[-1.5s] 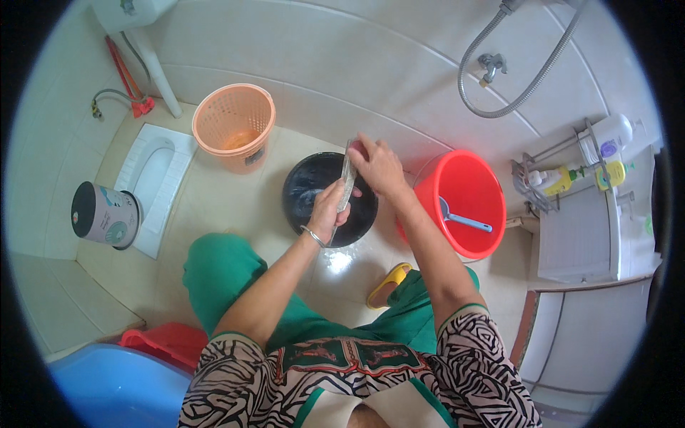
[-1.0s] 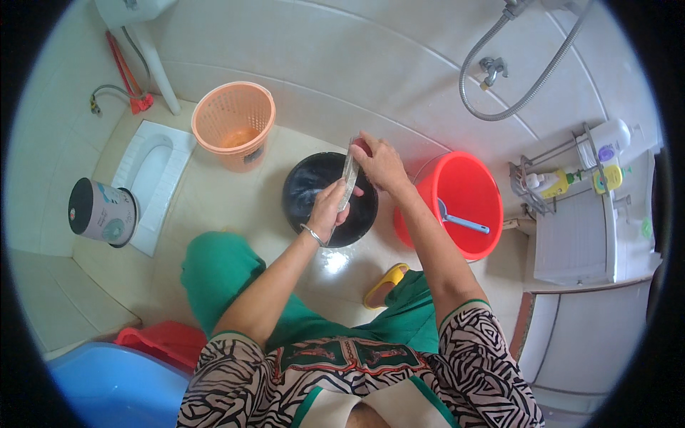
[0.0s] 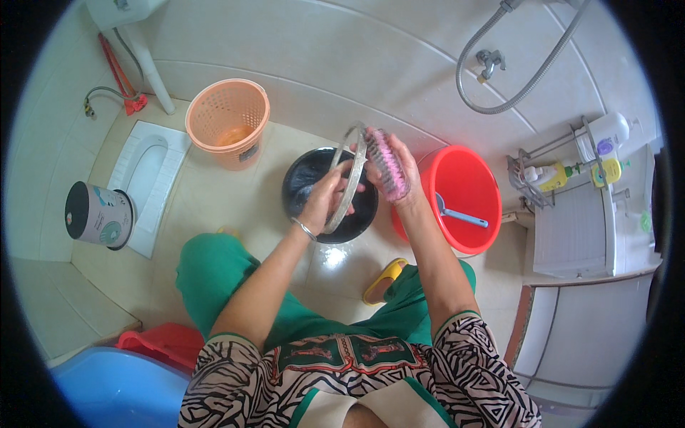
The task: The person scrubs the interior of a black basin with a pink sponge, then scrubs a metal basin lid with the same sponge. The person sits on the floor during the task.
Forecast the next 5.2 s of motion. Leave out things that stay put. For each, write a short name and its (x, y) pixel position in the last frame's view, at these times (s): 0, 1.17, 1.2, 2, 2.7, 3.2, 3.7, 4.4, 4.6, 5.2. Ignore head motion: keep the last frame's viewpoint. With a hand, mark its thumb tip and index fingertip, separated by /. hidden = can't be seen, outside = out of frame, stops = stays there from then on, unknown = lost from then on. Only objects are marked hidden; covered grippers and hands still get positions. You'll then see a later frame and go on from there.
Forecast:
grey ring-shaped bin rim: (345, 179) (347, 188) (346, 189) (341, 193) (346, 181) (344, 178) (341, 171) (343, 177) (341, 173) (338, 184)
pink scrubbing brush: (385, 164) (376, 156) (376, 155) (361, 168) (381, 168) (379, 182) (353, 193) (377, 151) (365, 167) (348, 181)
right hand: (393, 135)/(366, 135) (357, 150)/(368, 136) (358, 146)/(368, 133) (353, 165)/(362, 148) (376, 141)/(372, 132) (373, 152)/(373, 136) (345, 193)/(356, 157) (360, 151)/(372, 126) (352, 171)/(365, 137) (343, 179)/(353, 150)

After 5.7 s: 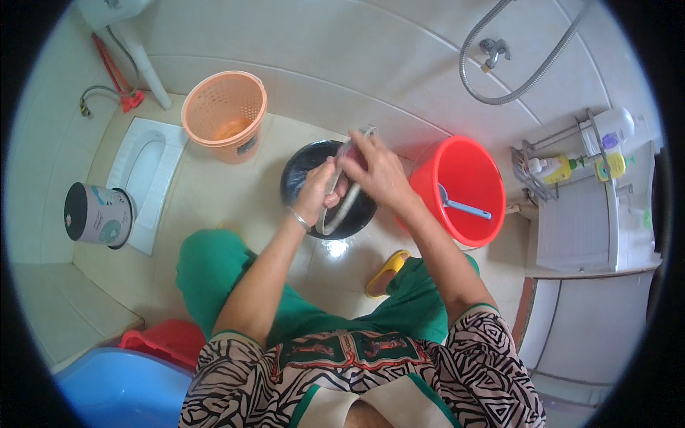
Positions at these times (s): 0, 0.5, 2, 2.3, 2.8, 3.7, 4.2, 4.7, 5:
grey ring-shaped bin rim: (345, 182) (342, 177) (347, 175) (354, 173) (349, 172) (347, 173) (346, 166) (342, 179) (336, 178)
pink scrubbing brush: (354, 164) (342, 172) (371, 164) (388, 150) (378, 150) (377, 162) (378, 169) (382, 164) (366, 166)
left hand: (329, 157)/(346, 168) (321, 151)/(346, 166) (343, 162)/(356, 160) (347, 170)/(358, 164) (343, 168)/(354, 163) (331, 159)/(350, 165) (332, 161)/(347, 162) (341, 165)/(353, 157) (341, 160)/(355, 156)
right hand: (344, 163)/(354, 134) (338, 169)/(348, 139) (360, 161)/(373, 138) (370, 139)/(383, 125) (364, 140)/(375, 125) (357, 139)/(367, 130) (364, 134)/(371, 126) (382, 133)/(377, 133) (358, 138)/(372, 128)

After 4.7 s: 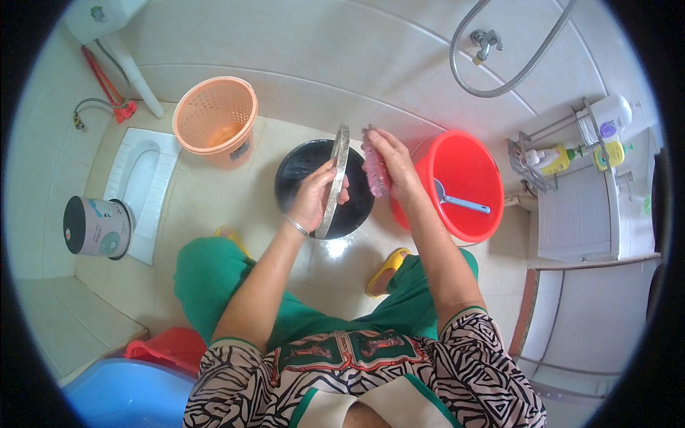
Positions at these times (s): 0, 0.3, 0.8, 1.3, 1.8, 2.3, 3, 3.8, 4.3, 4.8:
pink scrubbing brush: (375, 164) (358, 166) (338, 194) (346, 168) (356, 163) (346, 172) (345, 167) (341, 161) (341, 197) (364, 141)
left hand: (333, 167)/(345, 158) (333, 161)/(347, 157) (322, 156)/(340, 154) (335, 166)/(343, 157) (336, 170)/(344, 158) (337, 169)/(344, 157) (332, 167)/(338, 154) (326, 163)/(333, 151) (326, 164)/(333, 152) (337, 169)/(344, 155)
right hand: (373, 132)/(368, 132) (348, 139)/(363, 127) (327, 189)/(350, 150) (333, 152)/(353, 131) (342, 138)/(360, 125) (338, 153)/(358, 131) (327, 153)/(345, 131) (324, 144)/(342, 123) (326, 192)/(344, 160) (360, 111)/(339, 122)

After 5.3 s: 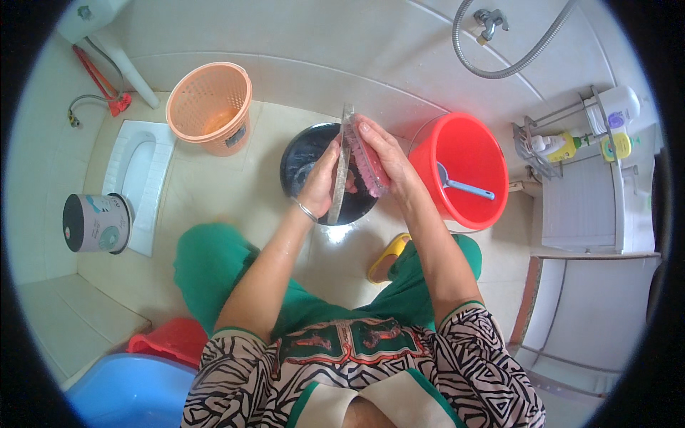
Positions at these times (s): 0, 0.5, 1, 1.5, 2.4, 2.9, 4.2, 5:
pink scrubbing brush: (366, 158) (387, 160) (365, 170) (359, 156) (357, 158) (344, 193) (347, 182) (347, 174)
left hand: (335, 143)/(354, 140) (343, 150)/(356, 140) (346, 163)/(357, 150) (333, 156)/(348, 148) (340, 160)/(354, 154) (332, 154)/(346, 147) (333, 156)/(343, 145) (340, 161)/(347, 148)
right hand: (368, 123)/(356, 120) (378, 144)/(383, 125) (354, 164)/(374, 132) (350, 148)/(365, 121) (348, 147)/(367, 120) (335, 183)/(355, 146) (336, 178)/(352, 137) (338, 166)/(351, 131)

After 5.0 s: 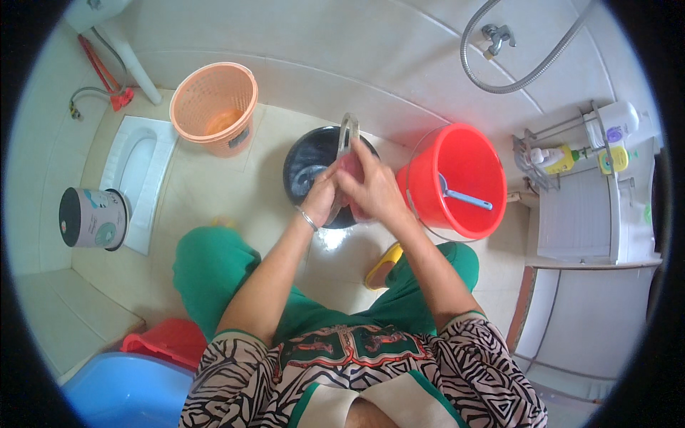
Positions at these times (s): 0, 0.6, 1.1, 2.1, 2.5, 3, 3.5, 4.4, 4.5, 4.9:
pink scrubbing brush: (352, 181) (353, 170) (356, 184) (389, 151) (401, 161) (386, 147) (351, 174) (368, 129) (367, 132) (346, 181)
left hand: (345, 167)/(352, 156) (345, 168)/(353, 157) (346, 172)/(355, 164) (351, 149)/(359, 139) (346, 169)/(354, 151) (344, 168)/(355, 156) (333, 165)/(346, 159) (352, 168)/(361, 158) (350, 166)/(359, 156) (339, 161)/(349, 151)
right hand: (344, 173)/(358, 139) (344, 164)/(357, 130) (345, 177)/(358, 142) (389, 129)/(380, 118) (401, 146)/(399, 133) (381, 144)/(394, 124) (347, 185)/(366, 147) (359, 136)/(380, 111) (358, 139)/(380, 112) (340, 195)/(361, 153)

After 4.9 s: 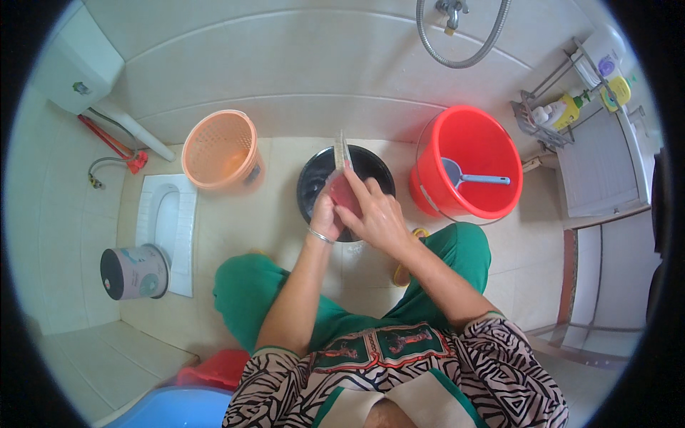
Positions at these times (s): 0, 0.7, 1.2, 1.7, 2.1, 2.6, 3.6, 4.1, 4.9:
grey ring-shaped bin rim: (344, 180) (351, 182) (354, 180) (347, 180) (347, 182) (350, 188) (353, 186) (351, 179) (357, 186)
pink scrubbing brush: (345, 196) (352, 191) (378, 136) (376, 162) (361, 195) (366, 175) (360, 140) (389, 150) (369, 157)
left hand: (338, 178)/(347, 165) (353, 184)/(356, 170) (364, 190)/(368, 172) (344, 171)/(357, 159) (347, 177)/(358, 165) (347, 179)/(359, 169) (348, 184)/(361, 176) (354, 176)/(367, 162) (360, 181)/(374, 172)
right hand: (343, 210)/(352, 166) (347, 200)/(361, 160) (379, 114)/(360, 123) (379, 143)/(365, 137) (356, 207)/(366, 162) (357, 182)/(370, 149) (348, 136)/(354, 130) (394, 132)/(369, 134) (364, 165)/(374, 131)

